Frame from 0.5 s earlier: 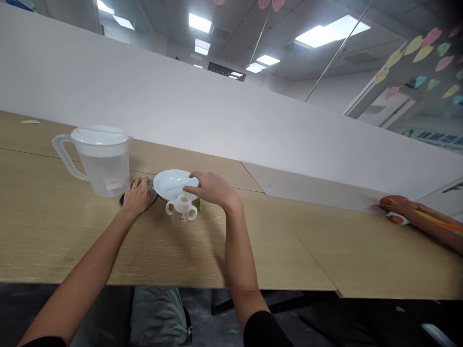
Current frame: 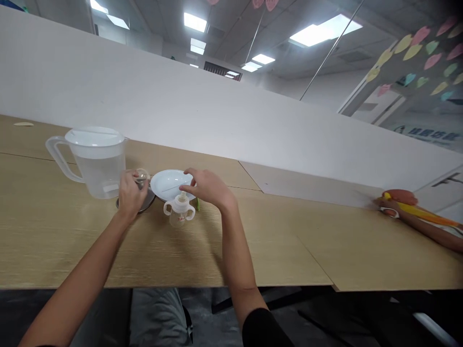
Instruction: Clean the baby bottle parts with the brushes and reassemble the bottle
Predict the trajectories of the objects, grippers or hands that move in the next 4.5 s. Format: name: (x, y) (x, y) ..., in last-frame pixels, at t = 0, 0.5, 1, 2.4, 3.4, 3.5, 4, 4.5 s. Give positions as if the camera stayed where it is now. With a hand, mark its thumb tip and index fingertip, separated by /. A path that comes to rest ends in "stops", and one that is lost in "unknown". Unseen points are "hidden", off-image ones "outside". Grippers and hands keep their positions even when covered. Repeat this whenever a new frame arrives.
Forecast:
clear dome bottle cap: (142, 178) (174, 186) (180, 193) (181, 196) hidden hidden (184, 197) (184, 197)
left hand: (146, 183)/(141, 179) (173, 202)/(162, 187) (187, 213)/(179, 182) unknown
right hand: (182, 187)/(185, 177) (181, 193)/(168, 181) (187, 200)/(176, 189) (187, 205)/(177, 194) (177, 201)/(184, 195) (179, 203)/(184, 195) (187, 205)/(178, 200) (186, 205)/(177, 200)

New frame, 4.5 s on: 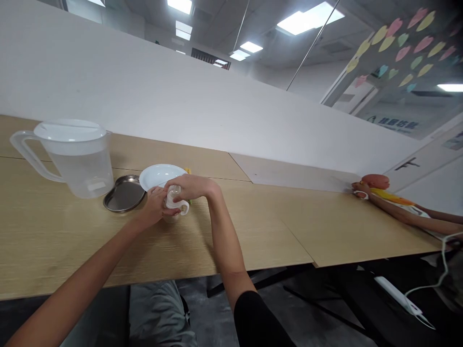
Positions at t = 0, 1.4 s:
right hand: (176, 200)/(166, 196) (177, 179)/(181, 174)

